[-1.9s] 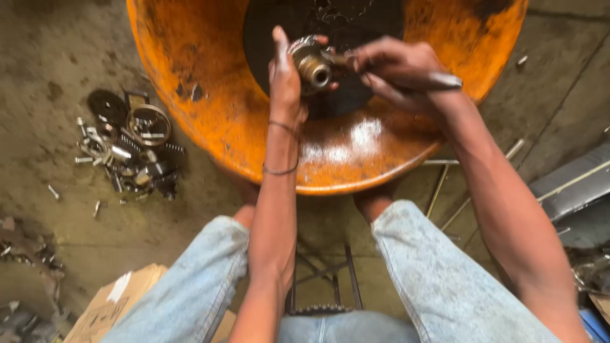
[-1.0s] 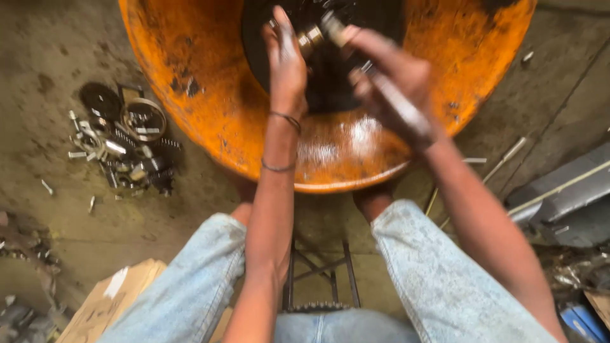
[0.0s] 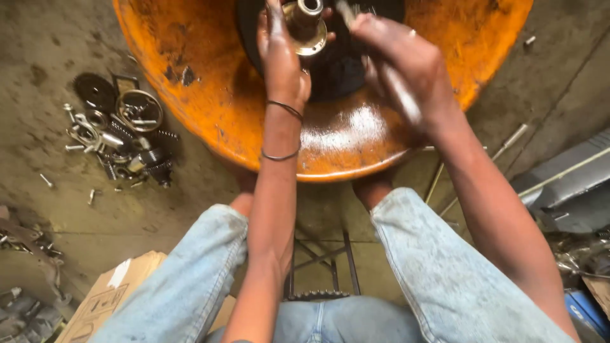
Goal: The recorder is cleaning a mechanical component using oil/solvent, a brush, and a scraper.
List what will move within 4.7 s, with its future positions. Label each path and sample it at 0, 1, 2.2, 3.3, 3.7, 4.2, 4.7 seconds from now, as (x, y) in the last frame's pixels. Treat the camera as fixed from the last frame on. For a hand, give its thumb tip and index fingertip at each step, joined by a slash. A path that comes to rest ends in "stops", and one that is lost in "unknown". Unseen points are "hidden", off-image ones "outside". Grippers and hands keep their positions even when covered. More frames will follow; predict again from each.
round flanged metal hub: (307, 27) (318, 55) (347, 47) (276, 45) (278, 46) (308, 47) (321, 48)
paintbrush with brown wooden handle: (383, 69) (433, 32) (413, 48) (378, 73) (395, 53) (378, 54) (381, 81)
left hand: (271, 3)/outside (301, 20)/(327, 27) (305, 22)/(336, 19) (238, 34)/(268, 20) (240, 35)/(269, 19) (274, 32)/(292, 18) (289, 31)/(320, 24)
right hand: (371, 59)/(359, 26) (401, 36)/(384, 7) (364, 57)/(354, 30) (347, 60)/(355, 18) (358, 54)/(364, 28) (350, 50)/(359, 32) (350, 82)/(352, 66)

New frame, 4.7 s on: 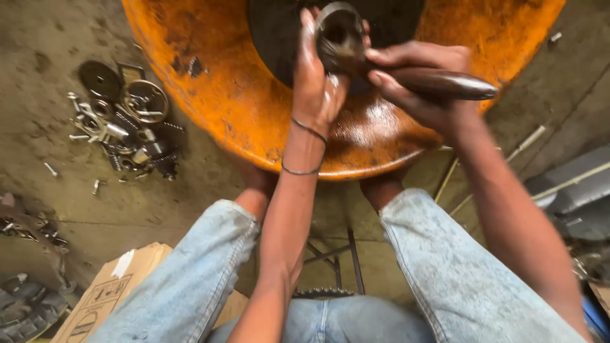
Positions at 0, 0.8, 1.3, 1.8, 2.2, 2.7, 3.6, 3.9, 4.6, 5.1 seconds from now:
round flanged metal hub: (340, 36) (353, 48) (357, 48) (355, 55) (354, 48) (323, 35) (406, 70) (403, 73) (402, 66) (398, 67)
paintbrush with brown wooden handle: (410, 78) (424, 101) (421, 72) (408, 116) (418, 112) (459, 103) (430, 150) (422, 143) (432, 127) (410, 124)
left hand: (307, 16)/(340, 10) (320, 32)/(336, 24) (325, 36)/(345, 32) (322, 38)/(342, 29) (323, 28)/(341, 16) (268, 21)/outside (342, 58)/(389, 42) (337, 62)/(385, 47) (340, 50)/(384, 40) (338, 50)/(379, 45)
right hand: (374, 78)/(377, 59) (391, 103)/(396, 89) (389, 68)/(398, 48) (376, 115)/(376, 100) (391, 109)/(394, 99) (432, 93)/(441, 87) (388, 134)/(389, 82) (386, 130)/(380, 91) (394, 117)/(380, 82) (386, 114)/(376, 89)

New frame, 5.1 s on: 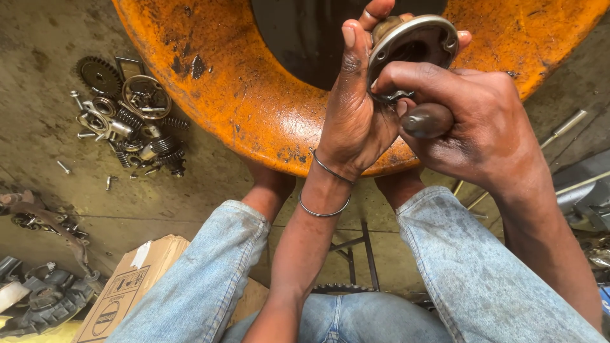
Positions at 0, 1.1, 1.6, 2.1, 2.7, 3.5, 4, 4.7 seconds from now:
round flanged metal hub: (414, 50) (385, 47) (288, 35) (328, 46) (352, 41) (376, 51) (376, 57) (390, 41)
paintbrush with brown wooden handle: (427, 121) (523, 102) (475, 49) (447, 69) (431, 104) (440, 119) (488, 128) (472, 112)
left hand: (341, 34)/(391, 24) (301, 38)/(371, 33) (250, 30)/(260, 21) (293, 29)/(308, 17) (301, 27)/(361, 19) (329, 30)/(384, 28) (331, 42)/(357, 16) (355, 21)/(365, 7)
right hand: (399, 108)/(386, 81) (509, 97)/(484, 81) (535, 79)/(470, 25) (385, 77)/(391, 36) (358, 86)/(377, 74) (375, 97)/(399, 86) (406, 100)/(426, 89) (405, 86)/(421, 80)

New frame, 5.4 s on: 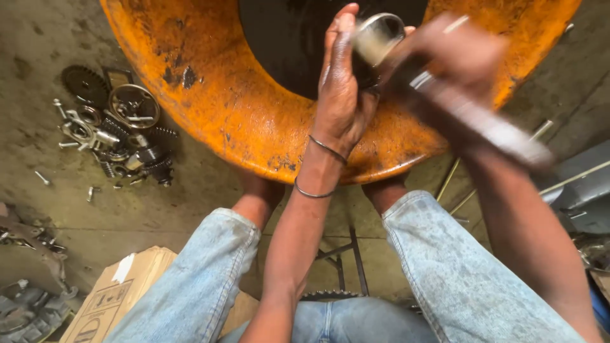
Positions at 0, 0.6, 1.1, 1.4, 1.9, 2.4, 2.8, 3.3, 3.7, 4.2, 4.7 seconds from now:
round flanged metal hub: (378, 46) (387, 46) (377, 62) (359, 56) (364, 35) (374, 45) (388, 57) (388, 53) (354, 24) (299, 28) (287, 25)
paintbrush with brown wooden handle: (453, 103) (485, 101) (482, 118) (430, 127) (503, 91) (445, 110) (426, 137) (518, 82) (544, 72) (486, 24) (388, 9)
left hand: (342, 23)/(359, 4) (336, 32)/(356, 18) (344, 43)/(363, 21) (321, 40)/(332, 21) (335, 34)/outside (331, 30)/(345, 20) (343, 36)/(378, 16) (361, 29)/(368, 11) (320, 9)/outside (256, 15)/outside (239, 14)/outside
right hand: (405, 68)/(422, 62) (389, 84)/(409, 85) (406, 70)/(434, 65) (385, 100)/(404, 93) (420, 91)/(436, 82) (387, 99)/(409, 96) (374, 108)/(396, 100) (390, 113)/(404, 105) (449, 66)/(481, 64) (416, 36)/(426, 14) (360, 33)/(374, 9)

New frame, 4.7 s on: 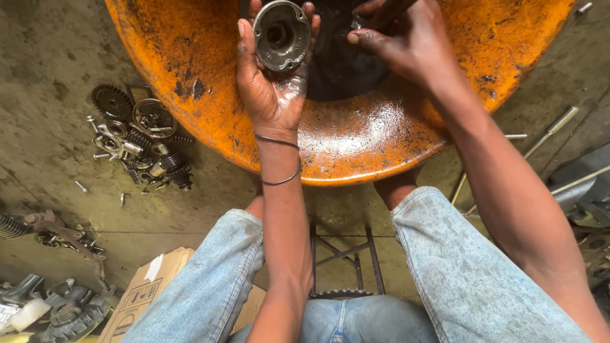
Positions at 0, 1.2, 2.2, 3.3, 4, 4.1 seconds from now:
round flanged metal hub: (281, 36) (306, 32) (350, 35) (343, 40) (358, 39) (371, 39)
paintbrush with brown wooden handle: (381, 13) (425, 64) (444, 66) (423, 81) (453, 67) (462, 58)
left hand: (237, 30)/(258, 1) (266, 22)/(286, 4) (314, 18)/(340, 13) (312, 28)/(325, 20) (327, 25)/(343, 10) (333, 16)/(356, 1)
right hand: (355, 38)/(368, 14) (395, 69)/(403, 60) (403, 70)/(398, 36) (388, 91)/(390, 64) (410, 82)/(410, 52) (402, 80)/(404, 51)

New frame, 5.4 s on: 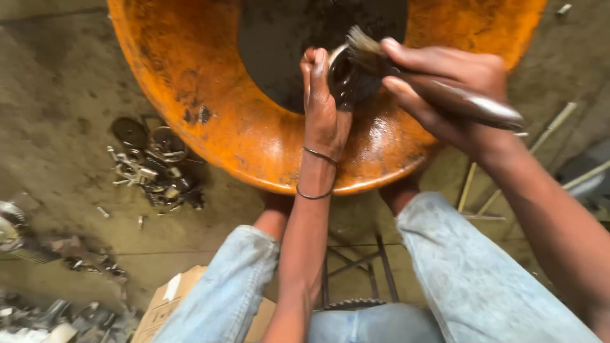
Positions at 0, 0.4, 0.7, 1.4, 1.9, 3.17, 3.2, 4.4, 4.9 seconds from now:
round flanged metal hub: (343, 74) (344, 80) (351, 84) (299, 60) (270, 209) hidden hidden (305, 63) (307, 69)
paintbrush with brown wooden handle: (431, 86) (414, 115) (416, 106) (434, 123) (542, 249) (477, 192) (476, 193) (396, 179) (395, 164)
left hand: (350, 83)/(322, 55) (312, 67)/(317, 63) (320, 72)/(329, 68) (248, 54)/(276, 46) (262, 267)/(232, 120) unknown
right hand: (386, 102)/(380, 82) (356, 120)/(357, 93) (363, 119)/(364, 98) (385, 123)/(388, 100) (469, 225)/(465, 202) (474, 188)/(436, 174) (470, 188)/(432, 174) (372, 189)/(359, 165) (387, 173)/(369, 149)

